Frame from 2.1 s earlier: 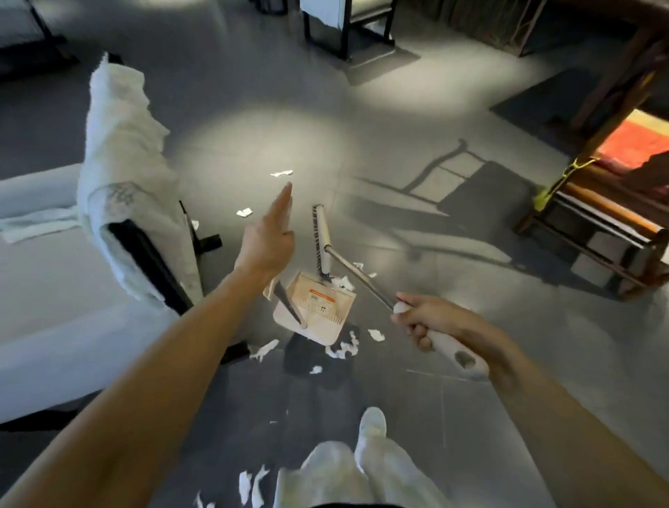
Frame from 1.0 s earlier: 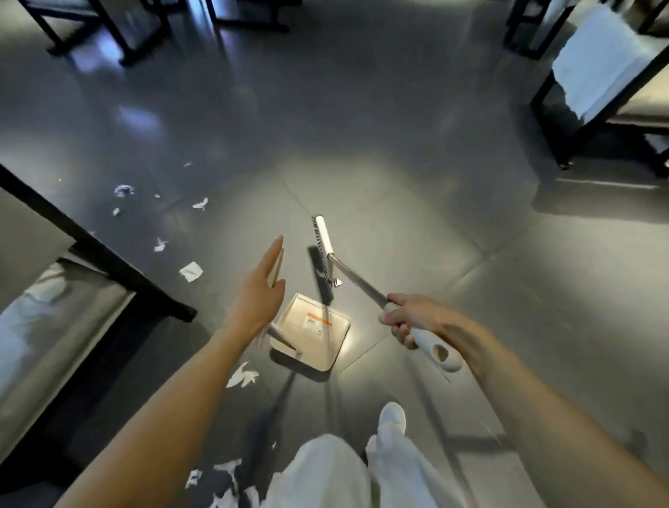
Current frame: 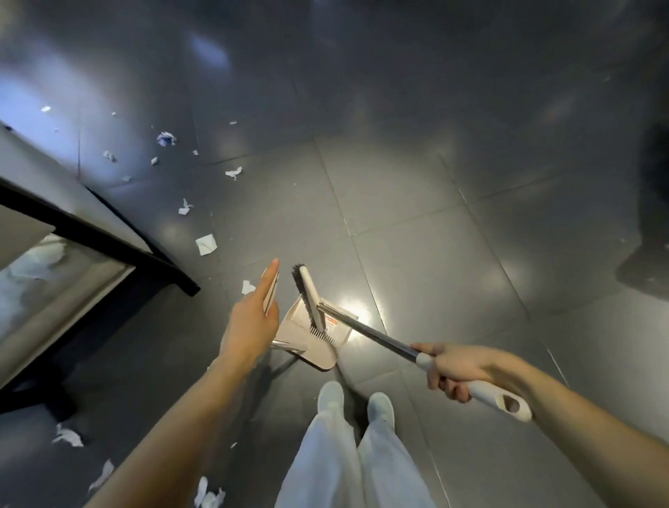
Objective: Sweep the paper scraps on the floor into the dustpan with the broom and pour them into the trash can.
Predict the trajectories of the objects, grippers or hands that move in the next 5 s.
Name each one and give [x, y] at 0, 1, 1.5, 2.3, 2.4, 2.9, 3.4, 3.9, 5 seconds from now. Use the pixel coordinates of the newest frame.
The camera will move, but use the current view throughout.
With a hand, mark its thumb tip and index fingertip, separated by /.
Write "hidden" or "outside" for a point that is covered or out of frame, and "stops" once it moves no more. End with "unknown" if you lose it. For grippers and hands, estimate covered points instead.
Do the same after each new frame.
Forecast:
long-handled broom: [374, 335] [268, 310] [261, 372] [221, 431] [210, 417] [203, 386] [249, 335] [225, 165] [217, 156]
beige long-handled dustpan: [310, 336] [238, 400] [219, 476] outside outside [123, 491] [133, 421] [167, 233] [139, 181]
white paper scrap: [248, 287] [248, 287] [248, 287] [248, 287] [248, 287] [141, 406] hidden hidden hidden
left hand: [272, 299]/[272, 256] [173, 423]/[138, 389] [171, 477]/[122, 458] outside outside/[12, 505] [58, 502]/[7, 483] [71, 416]/[38, 390] [111, 236]/[80, 217] [100, 168]/[72, 147]
right hand: [432, 379]/[407, 346] [312, 334]/[293, 314] [321, 363]/[292, 350] [279, 416]/[247, 410] [273, 407]/[240, 395] [257, 401]/[236, 386] [319, 330]/[282, 318] [260, 159]/[248, 159] [260, 134]/[245, 144]

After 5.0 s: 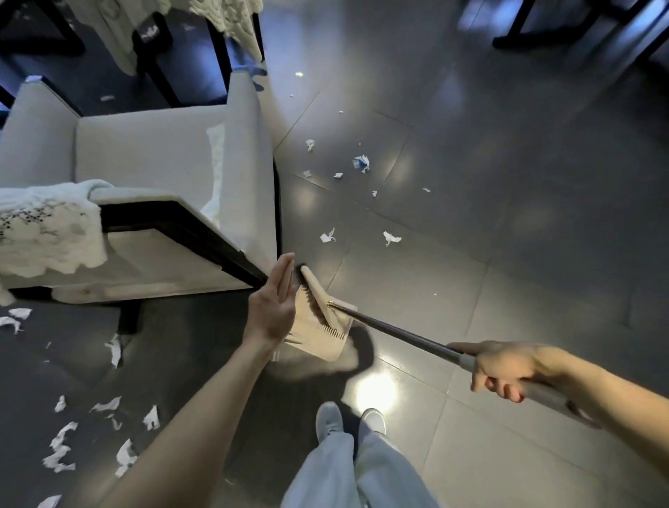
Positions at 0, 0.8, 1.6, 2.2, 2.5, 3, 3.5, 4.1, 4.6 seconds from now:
long-handled broom: [406, 336] [539, 319] [495, 214] [458, 183] [400, 177] [439, 186] [517, 123] [521, 116] [466, 57]
beige long-handled dustpan: [317, 327] [467, 295] [437, 235] [400, 203] [362, 208] [373, 192] [451, 138] [484, 102] [452, 87]
left hand: [294, 285]/[289, 250] [453, 255]/[460, 222] [409, 190]/[406, 158] [370, 183]/[362, 152] [327, 188]/[314, 159] [343, 166]/[336, 137] [427, 119]/[423, 91] [451, 85]/[456, 54] [427, 79]/[420, 54]
right hand: [476, 379]/[444, 348] [576, 372]/[561, 343] [532, 244]/[512, 226] [522, 200]/[490, 188] [439, 192]/[421, 185] [502, 198]/[472, 190] [559, 140]/[539, 134] [577, 121]/[547, 120] [502, 65]/[495, 70]

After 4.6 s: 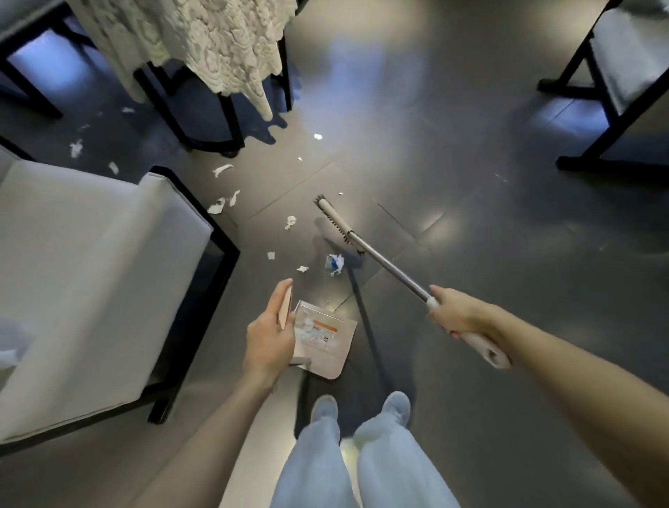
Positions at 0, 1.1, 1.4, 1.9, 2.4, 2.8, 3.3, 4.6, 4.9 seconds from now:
long-handled broom: [395, 271] [354, 230] [313, 238] [347, 250] [328, 150] [317, 139] [314, 171] [365, 121] [361, 121]
beige long-handled dustpan: [319, 340] [321, 300] [293, 285] [274, 282] [279, 205] [269, 163] [252, 164] [297, 125] [315, 93]
crumpled blue and white paper: [334, 264] [314, 290] [285, 276] [283, 233] [281, 196] [270, 156] [253, 156] [297, 120] [319, 89]
left hand: [292, 313]/[292, 279] [266, 292]/[250, 265] [239, 281]/[226, 252] [239, 261]/[227, 230] [237, 189]/[228, 162] [221, 156]/[212, 127] [223, 143]/[217, 118] [275, 102]/[275, 76] [291, 71]/[290, 48]
right hand: [433, 309]/[428, 304] [405, 240]/[390, 241] [353, 245]/[340, 249] [397, 240]/[369, 242] [367, 157]/[349, 155] [351, 148]/[350, 152] [353, 178]/[343, 178] [395, 141]/[391, 134] [390, 133]/[382, 132]

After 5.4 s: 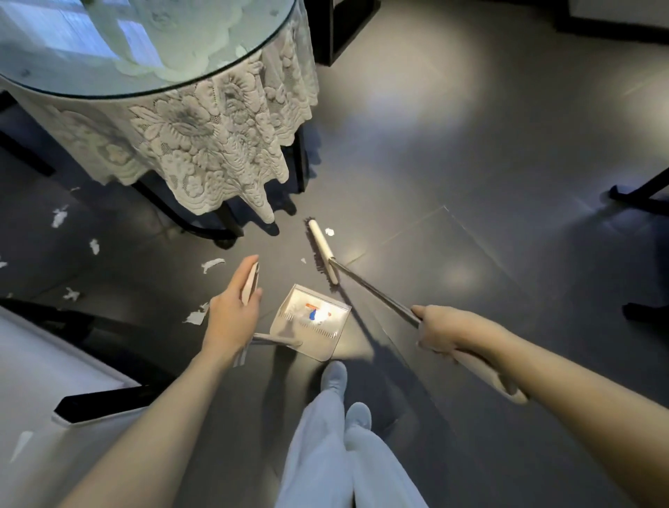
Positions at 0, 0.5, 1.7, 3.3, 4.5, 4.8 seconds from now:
long-handled broom: [382, 296] [348, 209] [215, 212] outside outside outside
beige long-handled dustpan: [309, 324] [288, 241] [197, 299] outside outside outside
crumpled blue and white paper: [314, 313] [290, 233] [201, 294] hidden hidden hidden
left hand: [259, 288]/[259, 255] [240, 214]/[236, 179] [126, 333]/[91, 318] outside outside outside
right hand: [431, 343]/[415, 323] [380, 227]/[375, 223] [261, 206]/[253, 209] [14, 146]/[19, 151] outside outside

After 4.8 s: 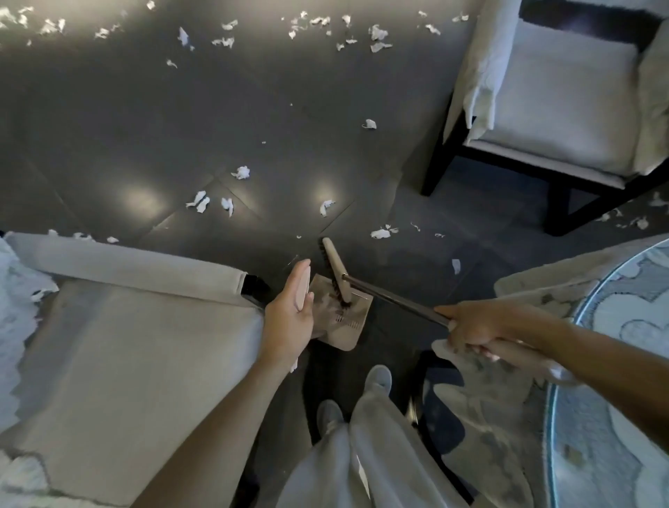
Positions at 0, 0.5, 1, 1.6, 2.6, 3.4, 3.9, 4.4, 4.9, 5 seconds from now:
long-handled broom: [402, 303] [505, 243] [464, 210] [438, 176] [413, 166] [320, 181] [263, 99] [217, 89] [186, 65] [164, 69]
beige long-handled dustpan: [337, 315] [388, 231] [359, 180] [341, 159] [346, 160] [272, 172] [218, 135] [187, 99] [163, 101] [154, 102]
white paper scrap: [241, 173] [241, 173] [241, 173] [241, 173] [241, 173] [241, 173] [202, 97] hidden hidden hidden
left hand: [310, 294]/[305, 259] [364, 198]/[374, 165] [331, 154]/[344, 128] [326, 134]/[334, 106] [306, 144]/[305, 117] [237, 154]/[223, 133] [178, 130]/[155, 115] [133, 104]/[110, 97] [112, 107]/[83, 101] [104, 109]/[75, 104]
right hand: [453, 342]/[436, 327] [514, 285]/[514, 283] [463, 232]/[471, 242] [446, 207]/[452, 192] [468, 187]/[441, 167] [375, 179]/[346, 176] [308, 97]/[286, 98] [247, 81]/[235, 89] [220, 48]/[200, 60] [203, 52]/[183, 65]

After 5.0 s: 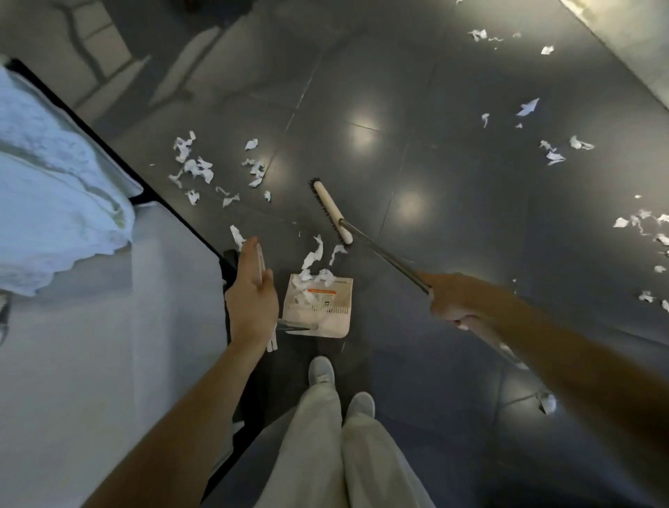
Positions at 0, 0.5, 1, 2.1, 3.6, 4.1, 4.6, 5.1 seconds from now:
long-handled broom: [391, 259] [324, 250] [342, 145] hidden hidden hidden outside outside
beige long-handled dustpan: [317, 307] [278, 250] [281, 168] hidden hidden hidden [213, 12] [160, 19]
left hand: [268, 269]/[255, 237] [238, 204]/[219, 175] [242, 163]/[225, 133] unknown
right hand: [440, 304]/[415, 272] [372, 267]/[353, 261] [400, 145]/[366, 140] unknown

